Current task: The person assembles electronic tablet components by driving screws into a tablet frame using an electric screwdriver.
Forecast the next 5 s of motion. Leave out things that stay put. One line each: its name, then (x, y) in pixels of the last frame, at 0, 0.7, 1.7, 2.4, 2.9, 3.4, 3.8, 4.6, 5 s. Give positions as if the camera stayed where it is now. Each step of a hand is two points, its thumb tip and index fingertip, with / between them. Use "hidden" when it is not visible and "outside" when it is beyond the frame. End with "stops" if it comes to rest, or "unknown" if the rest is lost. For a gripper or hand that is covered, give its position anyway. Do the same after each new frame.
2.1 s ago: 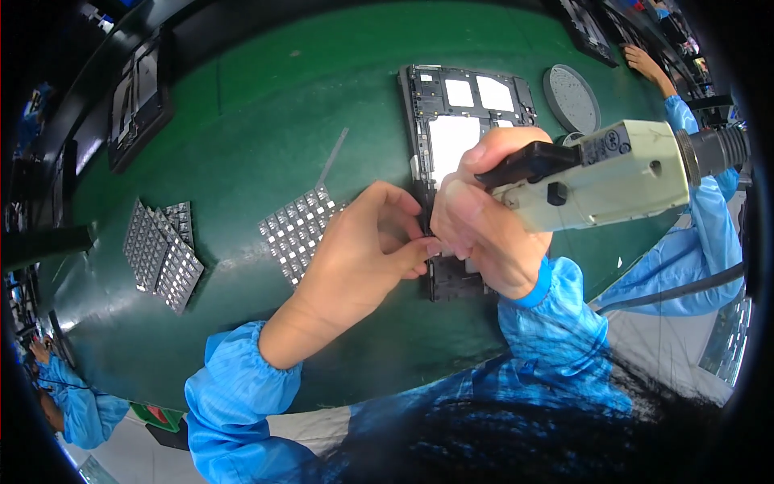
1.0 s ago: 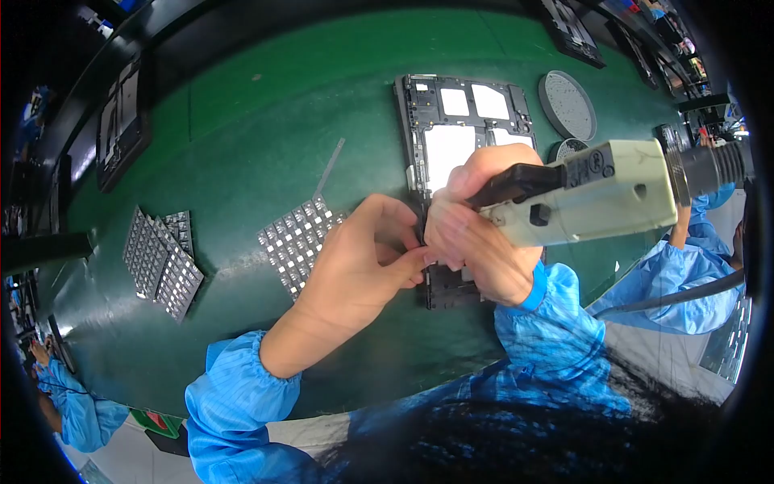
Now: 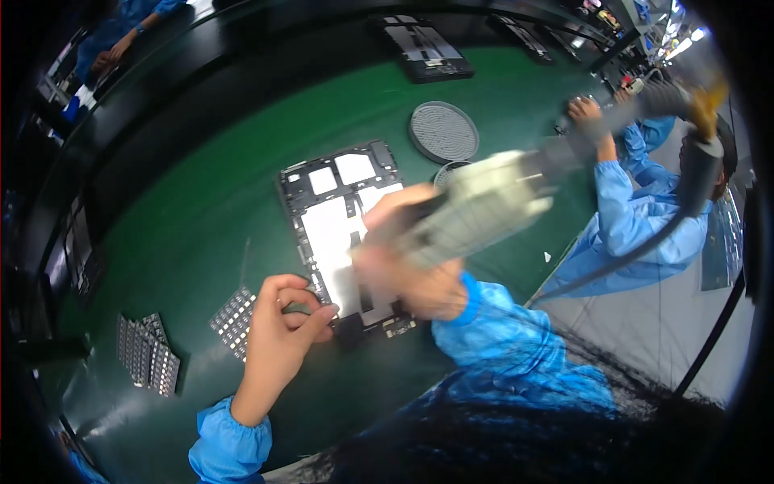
pale green electric screwdriver: (472, 208) (555, 170) (490, 249) (404, 283) (402, 285) (402, 284) (412, 274) (577, 217) (589, 184)
black tablet frame with silver panels: (351, 240) (351, 240) (351, 240) (351, 240) (351, 240) (351, 240) (351, 240) (360, 235) (182, 135)
left hand: (331, 309)/(306, 284) (332, 309)/(304, 268) (338, 297)/(313, 264) (336, 293)/(314, 264) (336, 293)/(314, 264) (336, 293)/(314, 265) (329, 302)/(313, 262) (327, 315)/(302, 280) (159, 192)/(166, 179)
right hand: (354, 259)/(372, 227) (489, 177)/(498, 153) (398, 268)/(413, 221) (334, 300)/(339, 268) (329, 302)/(329, 274) (329, 302)/(332, 275) (320, 300)/(325, 290) (501, 238)/(513, 165) (545, 191)/(550, 145)

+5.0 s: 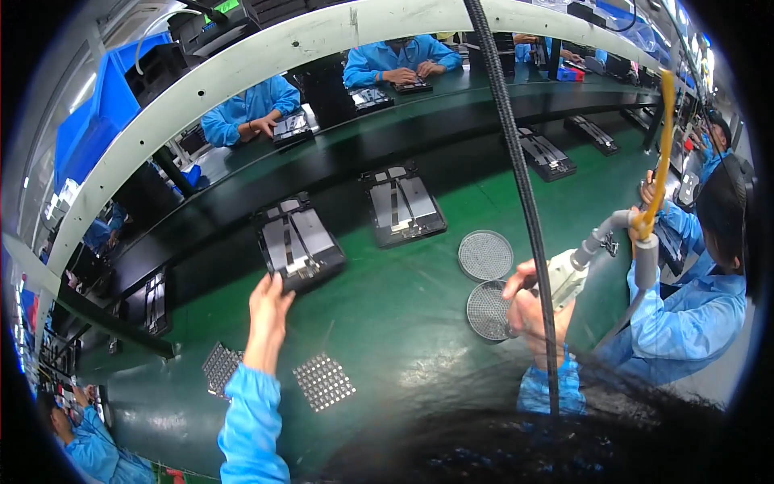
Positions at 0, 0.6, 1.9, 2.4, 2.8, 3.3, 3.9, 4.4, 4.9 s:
pale green electric screwdriver: (560, 281) (574, 267) (571, 279) (561, 280) (553, 275) (562, 280) (516, 290) (398, 323) (390, 326)
black tablet frame with silver panels: (298, 244) (290, 258) stops
black tablet frame with silver panels: (403, 203) (393, 210) (419, 328) stops
panel of small circuit boards: (323, 381) hidden (335, 387) (326, 370) (318, 363) stops
left hand: (276, 276)/(281, 269) (391, 247)/(372, 223) (338, 362)/(328, 350) (342, 359)/(335, 352) (359, 370)/(354, 359) (377, 381)/(379, 367) (394, 376)/(380, 361) stops
right hand: (518, 293)/(526, 258) (539, 279)/(545, 250) (539, 286)/(547, 259) (515, 284)/(529, 261) (509, 282)/(523, 258) (525, 284)/(533, 259) (487, 290)/(497, 249) (372, 333)/(374, 295) (366, 336)/(371, 296)

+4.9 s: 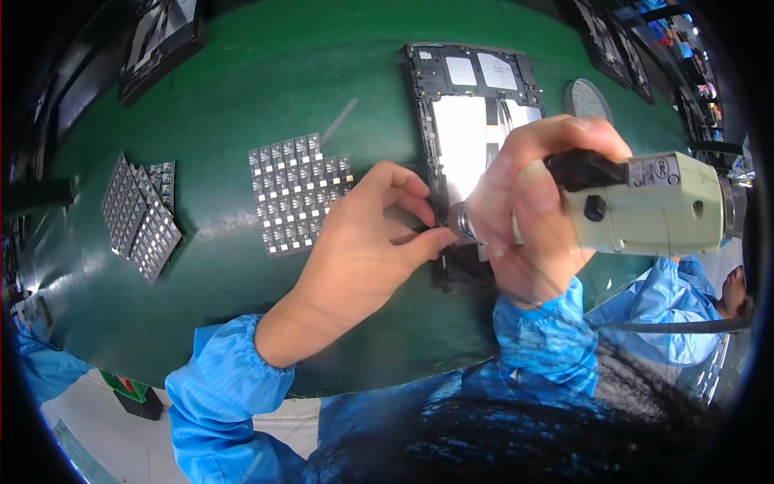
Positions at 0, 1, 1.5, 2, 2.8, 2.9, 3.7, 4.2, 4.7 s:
pale green electric screwdriver: (635, 204) (686, 236) (673, 217) (673, 218) (690, 229) (704, 253) (623, 244) (616, 237) (602, 243)
left hand: (448, 237)/(420, 196) (427, 232)/(401, 184) (414, 235)/(393, 182) (415, 237)/(394, 184) (436, 218)/(410, 178) (434, 218)/(409, 181) (433, 217)/(412, 176) (434, 216)/(411, 181) (434, 217)/(411, 182)
right hand: (519, 176)/(575, 92) (660, 205)/(681, 193) (641, 186)/(663, 174) (644, 185)/(663, 173) (679, 198)/(691, 176) (687, 224)/(699, 177) (524, 218)/(580, 139) (517, 209)/(572, 127) (478, 225)/(548, 146)

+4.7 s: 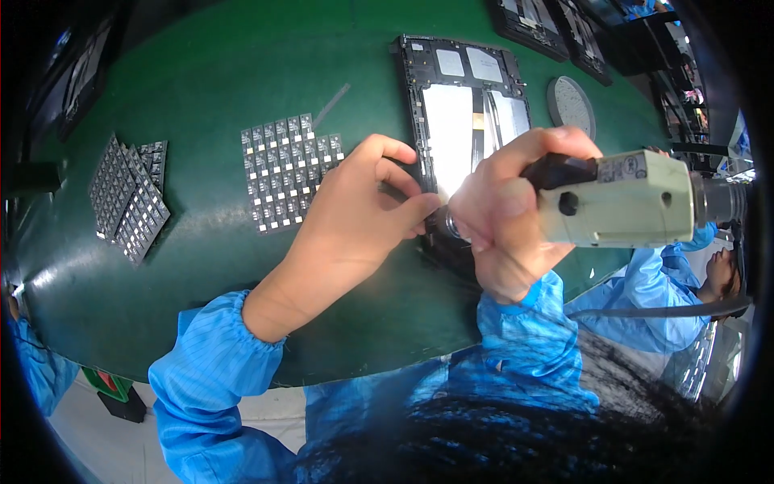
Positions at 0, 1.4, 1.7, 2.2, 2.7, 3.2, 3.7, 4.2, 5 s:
pale green electric screwdriver: (607, 202) (687, 220) (682, 212) (673, 202) (667, 194) (657, 181) (680, 208) (674, 192) (670, 182)
black tablet frame with silver panels: (469, 148) outside outside stops
black tablet frame with silver panels: (528, 24) (528, 24) (528, 24) outside (473, 106) (457, 151) (471, 154) stops
panel of small circuit boards: (288, 173) (288, 173) (288, 173) (288, 173) (288, 173) (288, 173) (314, 168) (331, 207) (319, 168)
left hand: (435, 201)/(410, 168) (341, 2)/outside (503, 41)/outside outside (437, 167)/(416, 148) (422, 272)/(396, 219) (339, 168)/(339, 127) (341, 184)/(316, 125) (433, 213)/(433, 196)
right hand: (491, 190)/(553, 119) (672, 203)/(679, 182) (665, 193)/(672, 175) (648, 173)/(664, 165) (638, 165)/(655, 157) (626, 154)/(643, 145) (662, 183)/(677, 161) (640, 166)/(660, 137) (623, 151)/(644, 123)

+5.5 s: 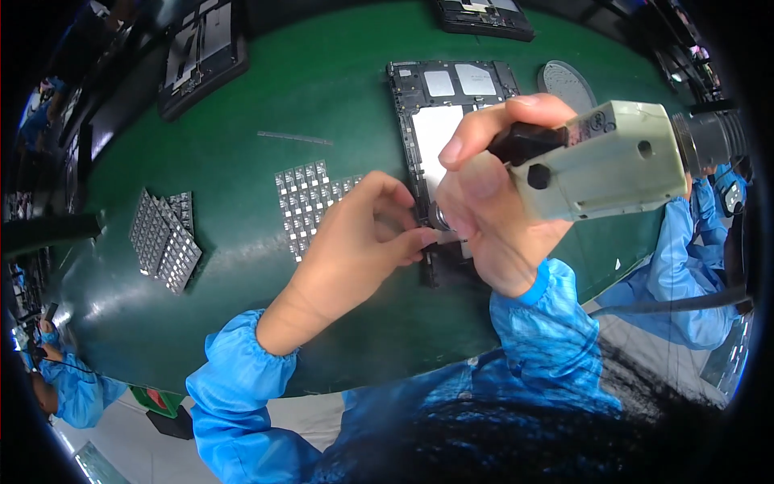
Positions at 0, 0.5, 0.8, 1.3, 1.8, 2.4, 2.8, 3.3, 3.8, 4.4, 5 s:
pale green electric screwdriver: (595, 163) (621, 160) (628, 165) (624, 167) (606, 166) (573, 165) (565, 163) (533, 180) (693, 176) (670, 160) (664, 157)
left hand: (429, 232)/(406, 206) (424, 238)/(415, 219) (421, 235)/(417, 226) (424, 240)/(414, 221) (430, 237)/(409, 210) (432, 239)/(411, 212) (426, 239)/(407, 210) (418, 241)/(404, 208) (417, 239)/(396, 215) stops
right hand: (460, 162)/(511, 78) (535, 146)/(564, 73) (535, 154)/(567, 78) (535, 167)/(568, 78) (517, 175)/(546, 73) (451, 202)/(505, 88) (417, 189)/(463, 98) (396, 223)/(442, 130) (656, 148)/(671, 129) (629, 135)/(643, 118) (620, 134)/(633, 116)

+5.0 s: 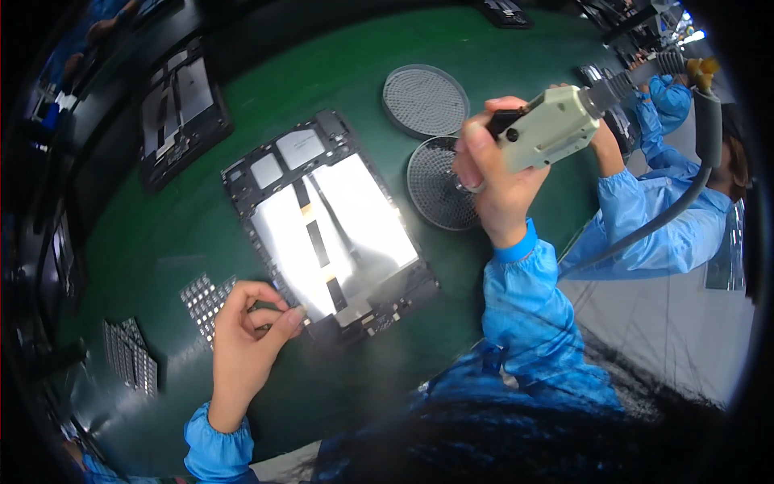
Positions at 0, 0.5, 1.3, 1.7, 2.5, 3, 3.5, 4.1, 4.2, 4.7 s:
pale green electric screwdriver: (544, 131) (427, 333) (247, 381) (265, 369) (480, 283) (536, 170) (611, 165) (583, 154) (579, 150) (568, 136)
black tablet frame with silver panels: (329, 230) (329, 230) (329, 230) (329, 230) (293, 240) (214, 83) stops
black tablet frame with silver panels: (181, 111) (181, 111) (181, 111) (181, 111) (181, 111) (181, 111) (133, 152) (291, 219) (319, 235) (330, 230)
panel of small circuit boards: (209, 307) (209, 307) (209, 307) (209, 307) (209, 307) (209, 307) (209, 307) (209, 307) (209, 307) (220, 321)
left hand: (298, 314)/(279, 301) (297, 313)/(283, 303) (295, 313)/(287, 304) (296, 313)/(285, 303) (347, 327)/(294, 271) (227, 134)/(191, 87) (115, 210)/(103, 198) (262, 335)/(228, 296) (302, 347)/(265, 300) (262, 345)/(248, 311)
right hand: (472, 133)/(490, 100) (349, 327)/(363, 180) (239, 367)/(218, 288) (245, 348)/(227, 278) (341, 340)/(370, 196) (463, 178)/(457, 132) (557, 152)/(563, 114) (518, 147)/(528, 112) (516, 146)/(523, 112) (504, 135)/(513, 102)

